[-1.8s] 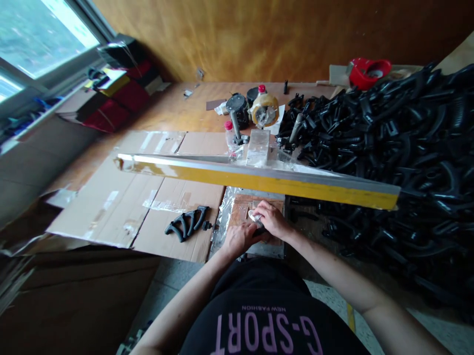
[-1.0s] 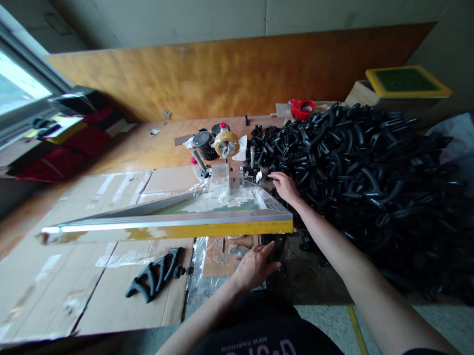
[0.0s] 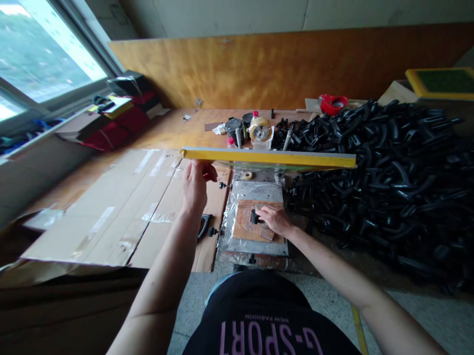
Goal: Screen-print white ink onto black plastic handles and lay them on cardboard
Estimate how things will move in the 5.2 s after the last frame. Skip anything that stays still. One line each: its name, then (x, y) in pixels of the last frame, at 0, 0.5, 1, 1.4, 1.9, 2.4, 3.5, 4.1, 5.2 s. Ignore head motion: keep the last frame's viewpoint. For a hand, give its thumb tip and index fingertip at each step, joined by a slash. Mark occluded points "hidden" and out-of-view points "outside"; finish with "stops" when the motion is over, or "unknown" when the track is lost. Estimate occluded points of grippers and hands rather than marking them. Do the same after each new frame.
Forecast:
screen-printing frame with yellow edge: (265, 161) (258, 208) (258, 215) (259, 215) (260, 207) (271, 160) (271, 160) (261, 213) (259, 217)
small ink squeegee: (261, 146) (261, 146) (253, 201) (252, 213) (256, 174) (256, 174) (256, 174) (256, 174) (257, 200)
black plastic handle: (258, 217) hidden hidden hidden hidden (262, 213) hidden (169, 246) (169, 246)
left hand: (195, 153)/(210, 167) (209, 201)/(220, 202) (228, 226)/(227, 217) (228, 226)/(227, 218) (208, 200)/(219, 197) (235, 202)/(244, 204) unknown

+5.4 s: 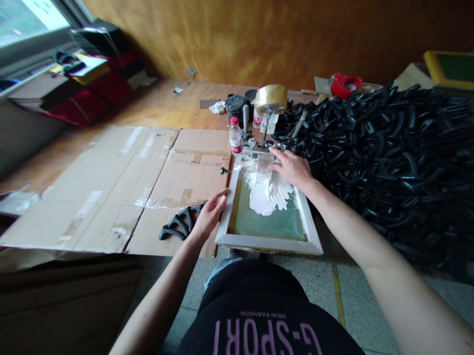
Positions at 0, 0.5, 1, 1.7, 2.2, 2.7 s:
screen-printing frame with yellow edge: (267, 203) (293, 145) (271, 142) stops
bunch of black plastic handles: (186, 221) (186, 221) (186, 221) (186, 221) (155, 231) (155, 217)
black plastic handle: (171, 234) (171, 234) (171, 234) (171, 234) (162, 247) (160, 224)
black plastic handle: hidden (268, 201) (234, 212) (206, 226) (200, 210) (204, 206)
left hand: (227, 198)/(230, 192) (212, 144)/(226, 145) (243, 217)/(245, 229) (212, 231)/(213, 240) (168, 237)/(178, 246) (165, 220)/(164, 230)
right hand: (272, 164)/(272, 148) (274, 205)/(278, 203) (240, 231)/(243, 234) (216, 244)/(216, 242) (196, 224)/(195, 219) (192, 226)/(192, 218)

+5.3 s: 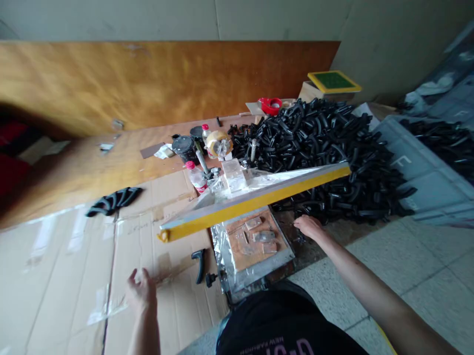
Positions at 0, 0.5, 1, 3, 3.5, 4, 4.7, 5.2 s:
screen-printing frame with yellow edge: (248, 200) (240, 189) (258, 232) (255, 188) (255, 188) (262, 239) (254, 236) (257, 239)
small ink squeegee: (233, 176) (233, 176) (233, 176) (233, 176) (233, 176) (233, 176) (266, 246) (246, 213)
black plastic handle: hidden (254, 234) hidden (201, 261) (190, 276) stops
right hand: (296, 223)/(296, 224) (259, 232)/(251, 232) (277, 196)/(270, 192) (277, 215)/(271, 216) (270, 222)/(263, 216) unknown

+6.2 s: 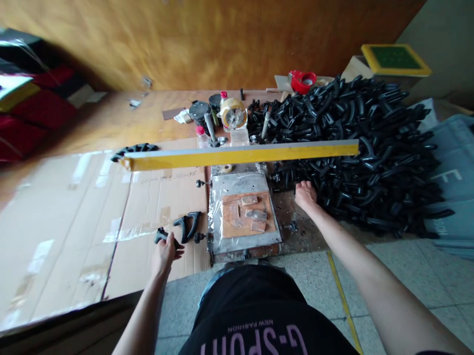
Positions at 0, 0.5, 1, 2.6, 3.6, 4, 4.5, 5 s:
screen-printing frame with yellow edge: (241, 156) (241, 156) (247, 211) (254, 154) (247, 151) (247, 151) (253, 153) (250, 207)
black plastic handle: hidden (253, 212) hidden (251, 209) (168, 242) (165, 243) (161, 245) (154, 248)
left hand: (182, 229)/(186, 238) (187, 198)/(189, 205) (200, 207)/(209, 202) (171, 162)/(191, 163) (176, 235)/(173, 252) unknown
right hand: (295, 194)/(292, 191) (257, 211)/(257, 208) unknown

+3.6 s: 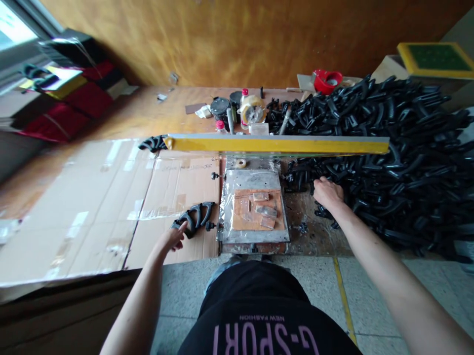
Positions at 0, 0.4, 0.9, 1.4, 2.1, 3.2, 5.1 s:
screen-printing frame with yellow edge: (268, 147) (268, 147) (271, 148) (262, 202) (260, 204) (280, 152) (267, 201)
small ink squeegee: (258, 129) (258, 129) (258, 129) (258, 129) (260, 212) (257, 132) (257, 132)
black plastic handle: hidden hidden (260, 204) hidden hidden (260, 203) (172, 235)
right hand: (316, 190)/(314, 191) (315, 199)/(311, 196) (267, 208)/(258, 204) (296, 187)/(291, 181) (266, 210)/(264, 214) (268, 202)/(272, 201) (292, 180)/(286, 174)

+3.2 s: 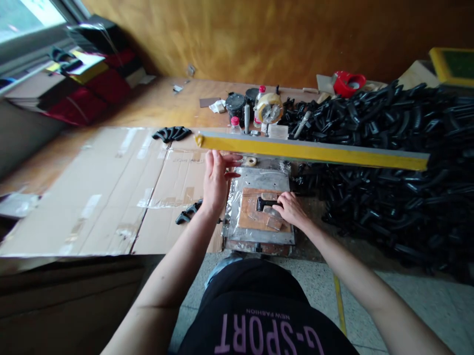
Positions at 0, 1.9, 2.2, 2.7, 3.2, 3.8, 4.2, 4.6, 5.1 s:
screen-printing frame with yellow edge: (295, 154) (274, 202) (266, 204) (267, 205) (269, 208) (302, 150) stops
small ink squeegee: (278, 132) (278, 132) (268, 176) (266, 204) (271, 164) hidden hidden hidden hidden
black plastic handle: (214, 208) (214, 208) (214, 208) (214, 208) (214, 208) (214, 208) (214, 208) (204, 204) (202, 201)
black plastic handle: (196, 213) (196, 213) (196, 213) (196, 213) (196, 213) (196, 213) (196, 213) (196, 213) (187, 205)
black plastic handle: (184, 217) (184, 217) (184, 217) (184, 217) (184, 217) (184, 217) (184, 217) (183, 224) (176, 207)
black plastic handle: (267, 203) (180, 226) (180, 226) (180, 226) (180, 226) (180, 226) (180, 226) (174, 235) (166, 213)
black plastic handle: hidden hidden hidden hidden hidden (267, 202) (207, 224) (213, 201) (212, 201)
left hand: (218, 157)/(231, 157) (224, 189)/(233, 187) (235, 210)/(229, 198) (234, 209)/(231, 200) (227, 198)/(230, 193) (232, 178)/(243, 180) (211, 222)/(220, 228) (180, 230)/(186, 240) (172, 211)/(173, 220)
right hand: (276, 203)/(280, 203) (304, 184)/(298, 177) (267, 182)/(270, 173) (269, 210)/(266, 212) (272, 166)/(273, 148) (274, 204)/(277, 206) (218, 233)/(221, 233) (201, 217)/(205, 212) (198, 215)/(200, 207)

